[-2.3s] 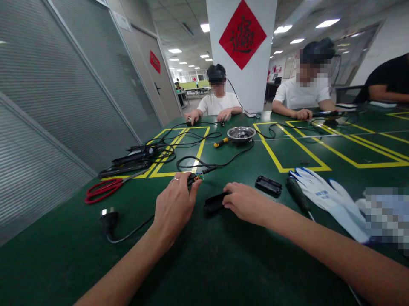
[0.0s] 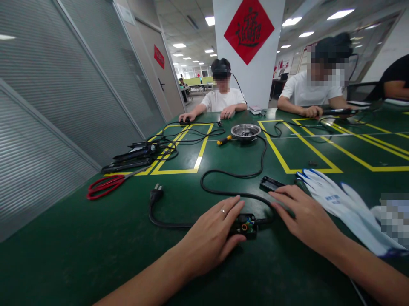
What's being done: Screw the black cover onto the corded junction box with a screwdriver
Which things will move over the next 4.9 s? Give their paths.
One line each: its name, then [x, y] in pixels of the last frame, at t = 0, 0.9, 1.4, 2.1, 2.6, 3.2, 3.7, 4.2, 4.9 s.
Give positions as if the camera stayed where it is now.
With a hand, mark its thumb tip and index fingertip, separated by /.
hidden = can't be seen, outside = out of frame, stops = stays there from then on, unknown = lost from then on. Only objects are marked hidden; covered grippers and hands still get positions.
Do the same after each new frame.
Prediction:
corded junction box with circuit board: [243, 226] [240, 226] [231, 225] [240, 225] [241, 227] [230, 218] stops
black box base shell: [246, 235] [244, 234] [229, 233] [245, 232] [248, 235] [237, 223] stops
black box cover: [272, 185] [275, 185] [250, 224] [242, 220] [244, 223] [233, 214] stops
long dark green screwdriver: [304, 207] [304, 207] [304, 207] [304, 207] [304, 207] [337, 174] [334, 178] [332, 179] [315, 186]
small black screw: hidden hidden hidden hidden hidden [269, 220] [264, 182] [255, 190] [242, 205]
left hand: [243, 241]/[248, 206] [244, 239]/[247, 204] [251, 239]/[251, 212] [240, 236]/[248, 210] [252, 247]/[254, 207] [236, 226]/[241, 208] stops
right hand: [275, 207]/[268, 196] [279, 196]/[282, 180] [264, 250]/[262, 221] [283, 218]/[279, 200] [291, 194]/[295, 184] [340, 164]/[344, 162] [334, 176]/[363, 163] [344, 170]/[355, 171] [324, 177]/[321, 176]

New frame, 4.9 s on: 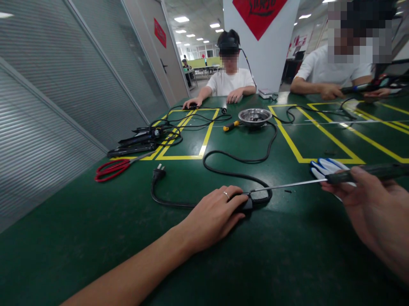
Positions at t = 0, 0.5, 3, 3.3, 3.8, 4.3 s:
corded junction box with circuit board: [239, 205] [240, 204] [243, 206] [246, 208] stops
long dark green screwdriver: [342, 177] [342, 178] hidden [337, 181] [323, 187] [321, 189]
small black screw: [288, 191] [288, 191] hidden [245, 199] [238, 203] [236, 208]
left hand: [243, 216]/[251, 200] [242, 216]/[251, 199] [238, 217]/[243, 197] [244, 223]/[242, 197] [246, 223]/[245, 197] [242, 219]/[244, 206]
right hand: [352, 167]/[347, 166] [358, 169]/[355, 165] unknown

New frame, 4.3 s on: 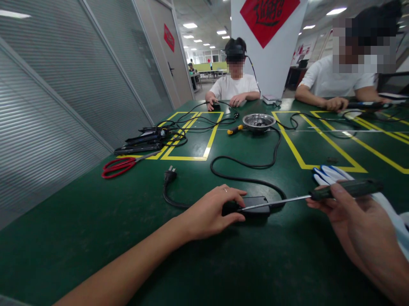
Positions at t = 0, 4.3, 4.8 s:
long dark green screwdriver: [324, 194] hidden [361, 180]
left hand: [245, 221]/[248, 208] [250, 220]/[263, 203] [250, 220]/[262, 203]

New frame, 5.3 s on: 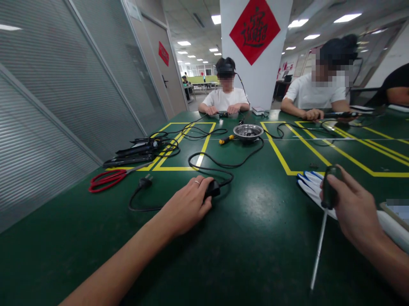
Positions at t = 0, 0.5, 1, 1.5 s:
long dark green screwdriver: [328, 201] [308, 207] [305, 216] [305, 216]
left hand: [212, 198]/[215, 181] [211, 197]/[203, 192] [211, 189]/[203, 182] [219, 195]/[213, 182]
right hand: [330, 176]/[332, 167] [293, 194]/[297, 179] [292, 201]/[295, 179] [279, 258]/[260, 252]

